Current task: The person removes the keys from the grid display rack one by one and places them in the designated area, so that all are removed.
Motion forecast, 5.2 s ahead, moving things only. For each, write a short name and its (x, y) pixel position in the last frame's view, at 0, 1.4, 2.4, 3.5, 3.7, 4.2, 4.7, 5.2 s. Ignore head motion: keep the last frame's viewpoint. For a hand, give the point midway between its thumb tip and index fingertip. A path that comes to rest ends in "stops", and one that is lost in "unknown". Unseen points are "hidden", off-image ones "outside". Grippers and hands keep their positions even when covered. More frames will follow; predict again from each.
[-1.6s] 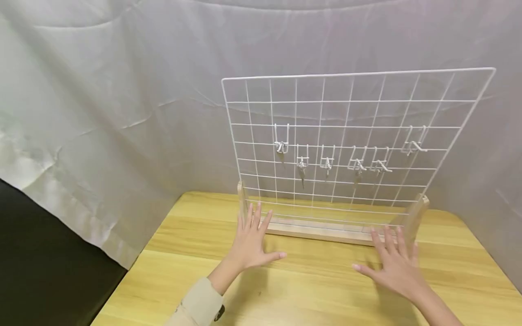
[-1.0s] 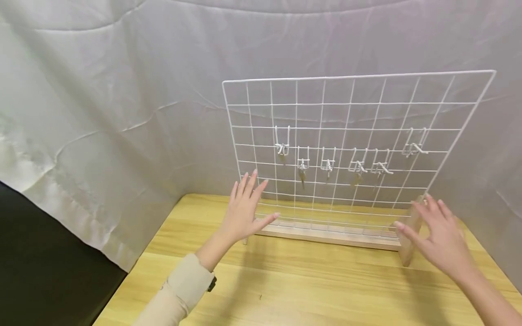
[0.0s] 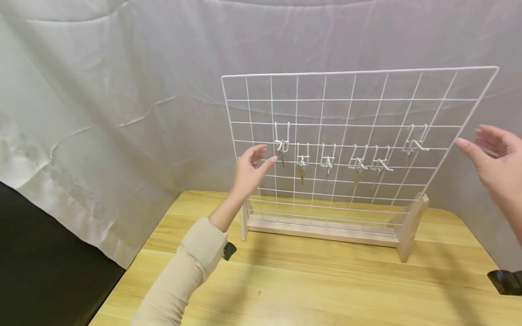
left hand: (272, 152) (279, 149) (282, 154) (285, 154) (285, 153) (283, 151) (284, 156) (283, 160)
right hand: (470, 134) (455, 126) (456, 125) (458, 126) stops

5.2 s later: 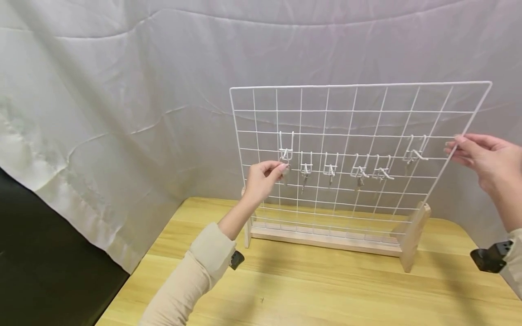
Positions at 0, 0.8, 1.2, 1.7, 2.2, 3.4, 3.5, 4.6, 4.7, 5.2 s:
silver key with ring: (285, 172) (285, 186) (286, 211) (284, 235) (280, 254) (269, 271) stops
left hand: (287, 167) (287, 183) (287, 209) (285, 232) (281, 253) (269, 270) (268, 270) (267, 271) (267, 271) (267, 245)

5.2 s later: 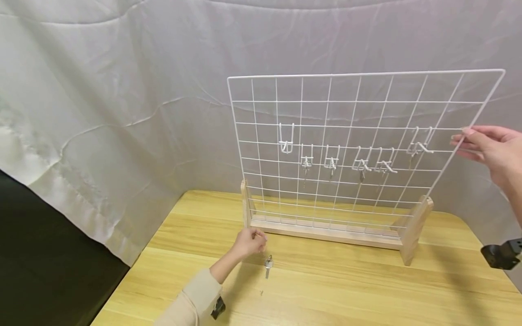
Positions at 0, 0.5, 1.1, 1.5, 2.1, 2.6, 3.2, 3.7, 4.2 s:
silver key with ring: (306, 173) (306, 173) (306, 173) (306, 173) (307, 173) (305, 178) (307, 181) (308, 189) (305, 207)
left hand: (267, 239) (278, 198) (302, 175) (309, 170) (312, 172) (309, 174) (309, 174) (311, 181) (308, 201)

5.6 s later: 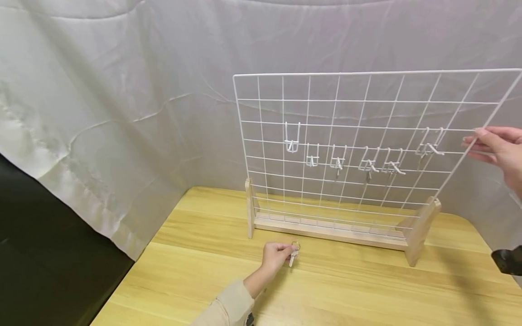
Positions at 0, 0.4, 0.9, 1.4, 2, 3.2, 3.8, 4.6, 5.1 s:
silver key with ring: (294, 254) (294, 266) (292, 269) stops
left hand: (297, 247) (295, 260) (294, 263) (293, 265) (292, 267) (305, 223) (323, 195) (339, 176) (342, 173)

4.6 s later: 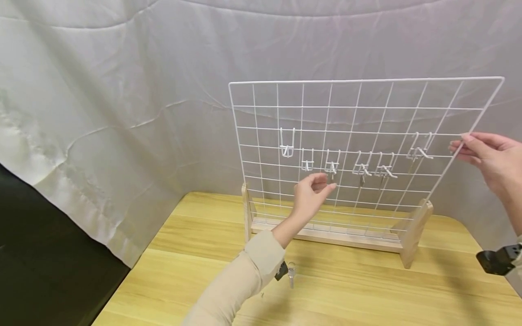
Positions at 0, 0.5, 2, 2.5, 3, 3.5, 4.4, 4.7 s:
silver key with ring: (332, 177) (332, 177) (331, 186) (334, 195) (330, 212) (327, 231) (319, 259) (318, 264)
left hand: (333, 180) (337, 176) (332, 180) (335, 188) (332, 206) (330, 225) (323, 253) (320, 259)

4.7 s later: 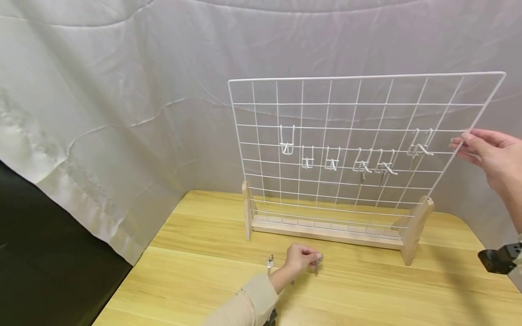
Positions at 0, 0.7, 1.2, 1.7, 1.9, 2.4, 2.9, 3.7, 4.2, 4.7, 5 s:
silver key with ring: (318, 261) (315, 270) (313, 272) stops
left hand: (321, 256) (317, 264) (312, 267) (311, 270) (311, 270) (311, 271) (310, 275) (324, 229) (336, 203) (353, 184) (362, 180)

